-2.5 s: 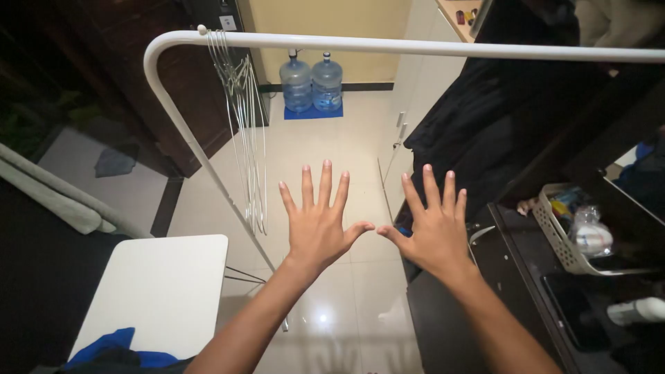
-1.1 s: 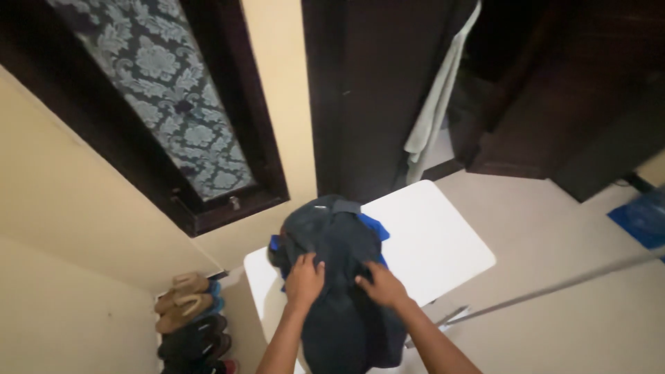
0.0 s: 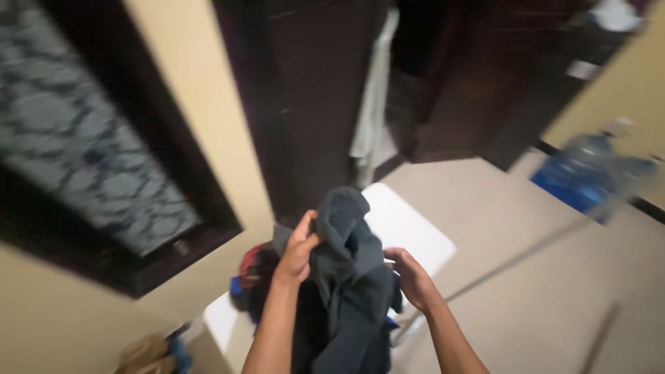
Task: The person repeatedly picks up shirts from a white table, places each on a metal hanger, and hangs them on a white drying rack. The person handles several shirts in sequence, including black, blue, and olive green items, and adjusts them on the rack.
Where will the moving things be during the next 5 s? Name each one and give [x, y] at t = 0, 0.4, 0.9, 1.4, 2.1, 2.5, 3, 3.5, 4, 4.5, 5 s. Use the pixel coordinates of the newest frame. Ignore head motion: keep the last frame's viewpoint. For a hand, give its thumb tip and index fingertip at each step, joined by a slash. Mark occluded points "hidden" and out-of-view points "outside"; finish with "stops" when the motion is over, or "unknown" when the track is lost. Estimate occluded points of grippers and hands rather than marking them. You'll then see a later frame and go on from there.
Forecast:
dark gray collared shirt: [348, 280] [454, 323] outside outside outside outside outside outside outside outside outside
left hand: [327, 232]/[320, 218] [479, 278]/[487, 266] outside outside outside outside outside outside outside outside outside
right hand: [400, 253]/[383, 255] [471, 299]/[469, 299] outside outside outside outside outside outside outside outside outside

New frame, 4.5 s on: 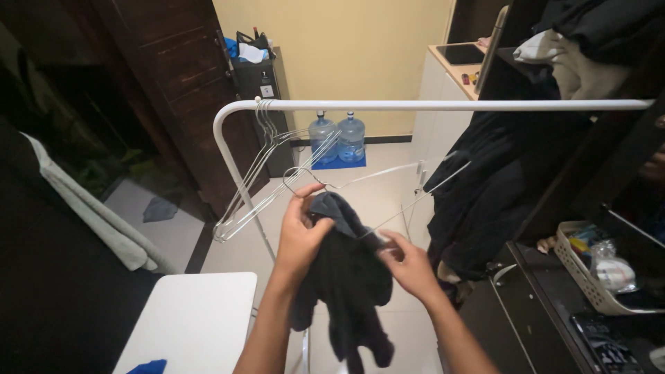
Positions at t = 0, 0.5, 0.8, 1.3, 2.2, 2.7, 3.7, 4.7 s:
dark gray collared shirt: [345, 280] [359, 285] [360, 276] [343, 275] [375, 288] [374, 292] [391, 267] [442, 232]
metal wire hanger: [359, 203] [332, 231] [338, 221] [346, 229] [375, 227] [367, 239] [414, 206] [467, 163]
left hand: [331, 223]/[321, 185] [316, 201]/[302, 205] [322, 200]/[304, 203] [347, 205]/[342, 205] [317, 214]/[317, 212] [334, 218]/[338, 224] [323, 206]/[323, 209] [362, 211]/[347, 189]
right hand: [380, 255]/[381, 232] [413, 209]/[410, 209] [413, 219]/[415, 209] [389, 232]/[389, 227] [412, 229]/[409, 221] [411, 235]/[405, 228] [469, 232]/[465, 233] [496, 215]/[492, 217]

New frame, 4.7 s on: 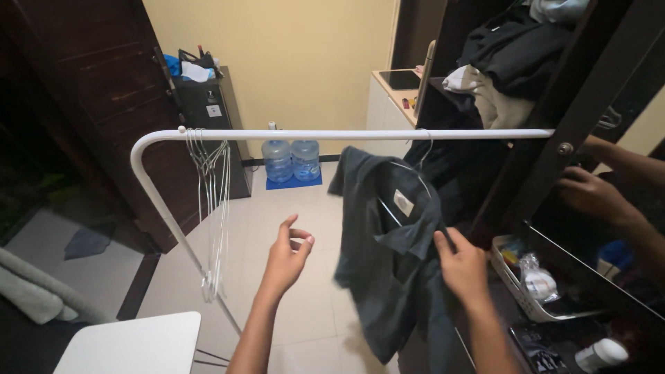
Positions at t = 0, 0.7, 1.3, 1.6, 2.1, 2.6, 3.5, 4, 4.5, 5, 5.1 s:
dark gray collared shirt: [393, 255] [445, 248] stops
black T-shirt with red graphic: hidden hidden outside outside outside outside outside outside [307, 329] [305, 295] [296, 300]
metal wire hanger: [410, 187] [456, 180] stops
left hand: [310, 241]/[295, 218] [313, 257]/[300, 233] [211, 363]/[200, 342] outside outside outside outside [258, 372]/[269, 344] [260, 297]/[250, 290] [299, 320]/[300, 305] [305, 301]/[310, 297]
right hand: [440, 236]/[436, 238] [462, 229]/[479, 219] [234, 365]/[229, 332] outside outside outside [171, 360]/[163, 357] [270, 326]/[267, 329] [349, 262]/[355, 269] [370, 238]/[367, 230] [350, 247]/[352, 235]

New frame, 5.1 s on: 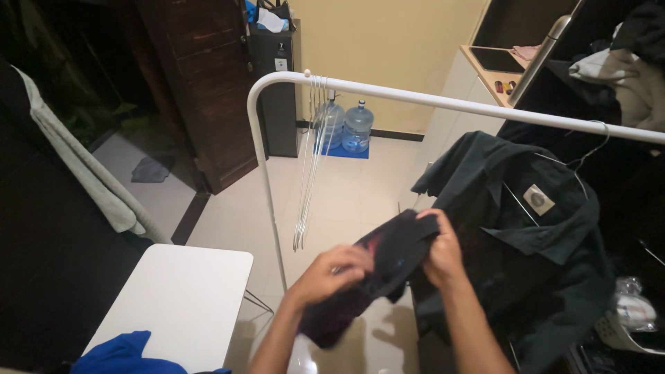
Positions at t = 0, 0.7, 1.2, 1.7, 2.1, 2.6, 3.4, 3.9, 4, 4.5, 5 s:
black T-shirt with red graphic: [374, 270] [363, 276] [382, 294] [324, 302] [316, 308] [373, 297] [365, 267] [345, 276] [346, 280] [367, 284] [356, 283]
metal wire hanger: hidden hidden hidden [323, 161] [320, 165] [361, 155] [444, 227] [423, 230] [418, 228] [404, 230] [401, 231]
left hand: [367, 272]/[372, 269] [359, 217]/[358, 213] [342, 251]/[352, 247] [336, 247]/[340, 243] [327, 251]/[329, 257] [357, 233]/[364, 227] [334, 184]/[319, 209] [334, 211]/[328, 210] [334, 222]/[330, 220] [341, 224]/[340, 220] [340, 224]/[338, 218]
right hand: [414, 229]/[420, 218] [403, 260]/[404, 262] [387, 229]/[387, 223] [297, 192]/[300, 201] [303, 193]/[302, 202] [386, 207]/[380, 205] [521, 252]/[515, 244] [494, 250]/[488, 240] [494, 251]/[486, 240] [479, 244]/[471, 242] [479, 250]/[472, 245]

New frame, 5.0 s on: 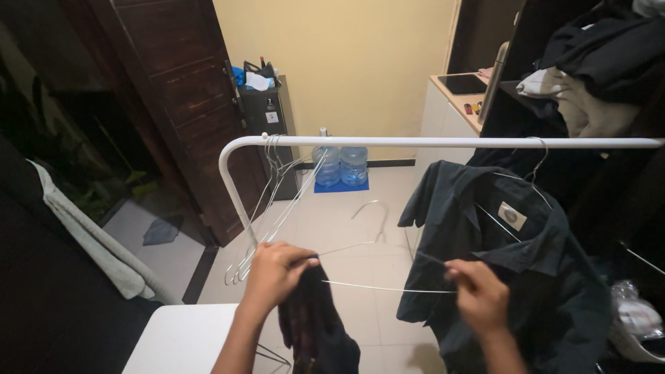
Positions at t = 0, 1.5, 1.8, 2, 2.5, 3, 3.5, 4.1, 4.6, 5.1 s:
black T-shirt with red graphic: [317, 322] [363, 310] [376, 304] [384, 303] [378, 310] [375, 320] [377, 321] [374, 317] [389, 289] [444, 262]
metal wire hanger: [379, 262] [322, 242] [323, 245] [332, 249] [335, 258] [348, 264] [361, 266] [358, 266] [408, 214] [471, 176]
metal wire hanger: hidden [286, 195] [286, 195] [286, 195] [286, 195] [286, 195] [345, 204] [368, 204] [313, 200] [294, 207]
left hand: [317, 263]/[315, 257] [295, 234]/[297, 238] [305, 243]/[307, 247] [313, 248]/[313, 252] [318, 252]/[323, 252] [341, 252]/[349, 256] [357, 263]/[351, 240] [325, 258]/[325, 257] [279, 260]/[280, 265] [279, 267]/[272, 272]
right hand: [456, 271]/[448, 267] [415, 257]/[421, 255] [438, 246]/[441, 250] [439, 246]/[443, 247] [427, 246]/[429, 246] [410, 272]/[409, 267] [406, 277]/[403, 269] [406, 274]/[403, 266] [484, 254]/[486, 245] [506, 219]/[509, 209]

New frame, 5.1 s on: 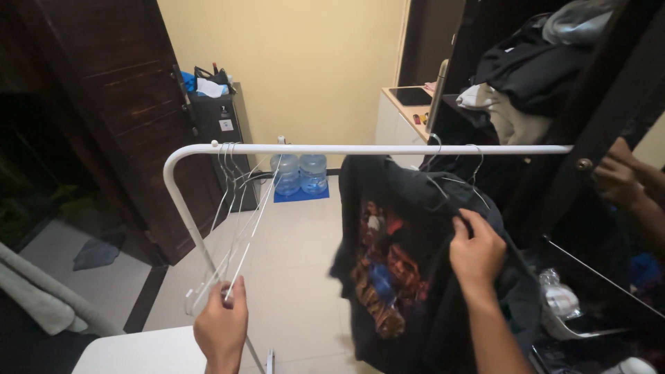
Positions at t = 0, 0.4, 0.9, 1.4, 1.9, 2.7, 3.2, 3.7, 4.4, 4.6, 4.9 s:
black T-shirt with red graphic: [405, 265] [414, 261] [423, 254] stops
plain black shirt: hidden hidden outside outside outside outside outside outside [314, 348] [313, 333] [306, 331]
metal wire hanger: [426, 182] [429, 182] hidden hidden hidden hidden hidden hidden [448, 179] stops
left hand: [240, 283]/[233, 289] [265, 290]/[263, 303] [256, 332]/[253, 327] outside outside outside outside outside [282, 317]/[289, 313] [287, 283]/[294, 278] [293, 281]/[300, 269]
right hand: [459, 221]/[460, 211] [455, 232]/[455, 219] [328, 288]/[329, 269] outside outside outside outside outside/[254, 359] [315, 284]/[317, 276] [292, 260]/[293, 251] [237, 239]/[248, 241]

